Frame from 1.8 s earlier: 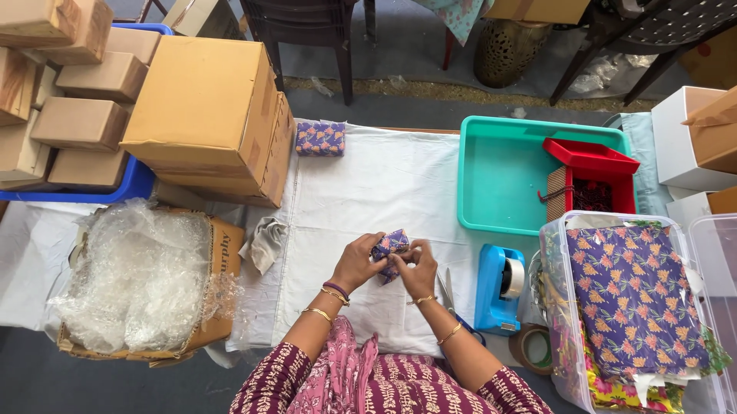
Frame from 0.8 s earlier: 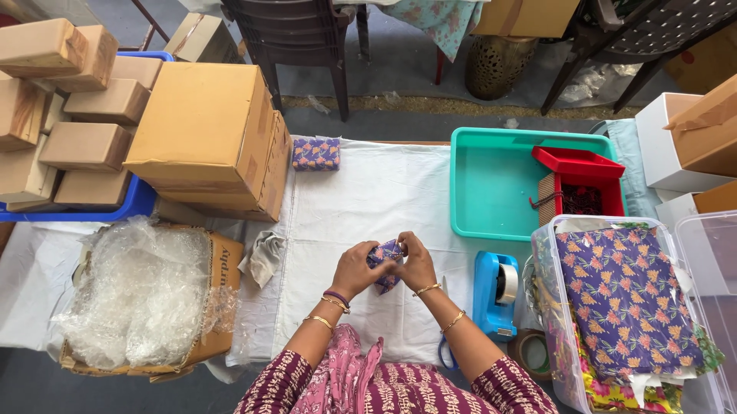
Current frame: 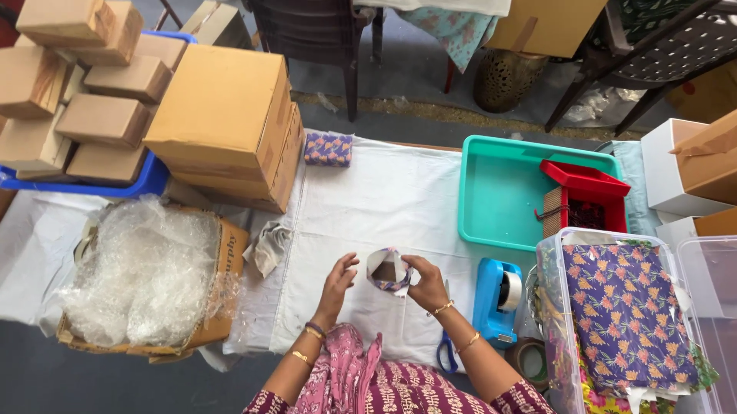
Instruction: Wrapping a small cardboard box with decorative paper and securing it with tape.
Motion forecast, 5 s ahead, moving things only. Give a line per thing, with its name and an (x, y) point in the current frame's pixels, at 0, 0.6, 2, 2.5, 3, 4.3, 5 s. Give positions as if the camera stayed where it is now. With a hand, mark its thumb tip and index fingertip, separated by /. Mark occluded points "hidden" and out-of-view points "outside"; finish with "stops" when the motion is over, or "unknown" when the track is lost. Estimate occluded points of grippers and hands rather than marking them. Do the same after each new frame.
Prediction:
small box in purple floral paper: (389, 271) (389, 260) (383, 259) (390, 257) stops
left hand: (357, 276)/(354, 253) (386, 250)/(376, 238) (387, 265)/(374, 233) (382, 252)/(383, 247) (372, 246)/(376, 229) (383, 269)/(361, 243) (384, 255)/(371, 230)
right hand: (395, 284)/(400, 259) (390, 274)/(402, 254) (388, 275)/(391, 246) (400, 244)/(396, 249) (387, 259)/(389, 247) (395, 247)/(391, 242) (395, 246)/(391, 236)

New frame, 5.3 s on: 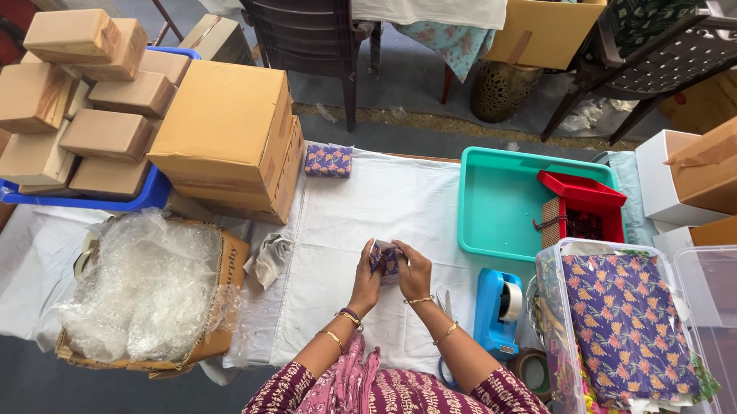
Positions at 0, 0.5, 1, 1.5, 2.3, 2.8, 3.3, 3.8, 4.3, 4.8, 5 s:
left hand: (380, 265)/(372, 239) (381, 261)/(368, 238) (383, 267)/(376, 243) (387, 247)/(391, 234) (389, 256)/(391, 249) (386, 261)/(370, 243) (389, 264)/(387, 257) (386, 266)/(385, 264) (380, 275)/(382, 268) (380, 277)/(372, 245) (378, 276)/(384, 258)
right hand: (398, 253)/(394, 242) (396, 259)/(397, 241) (397, 267)/(400, 237) (388, 267)/(397, 238) (396, 261)/(390, 245) (393, 257)/(391, 252) (390, 260)/(387, 254) (393, 268)/(386, 258) (402, 279)/(393, 258) (398, 274)/(394, 263) (397, 274)/(395, 259)

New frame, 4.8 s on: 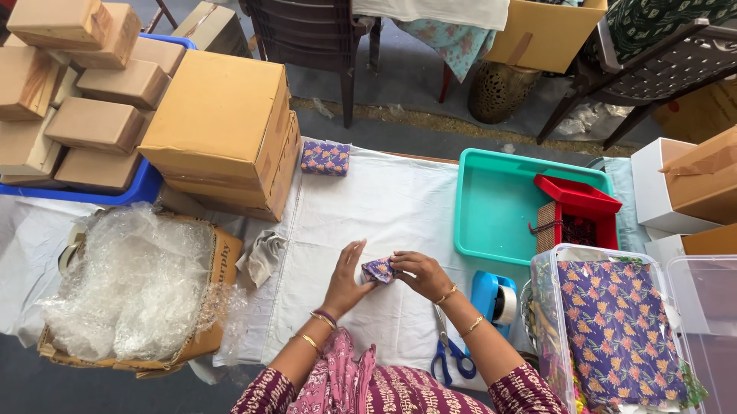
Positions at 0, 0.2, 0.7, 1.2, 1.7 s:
small box in purple floral paper: (379, 273) (385, 271) (382, 260) (383, 261) (379, 255)
left hand: (377, 280)/(369, 247) (374, 278)/(381, 260) (371, 261)/(379, 255) (372, 274)/(380, 268) (373, 240)/(376, 238)
right hand: (395, 276)/(391, 265) (394, 277)/(392, 261) (393, 255)/(388, 251) (383, 261)/(386, 235) (380, 237)/(382, 226)

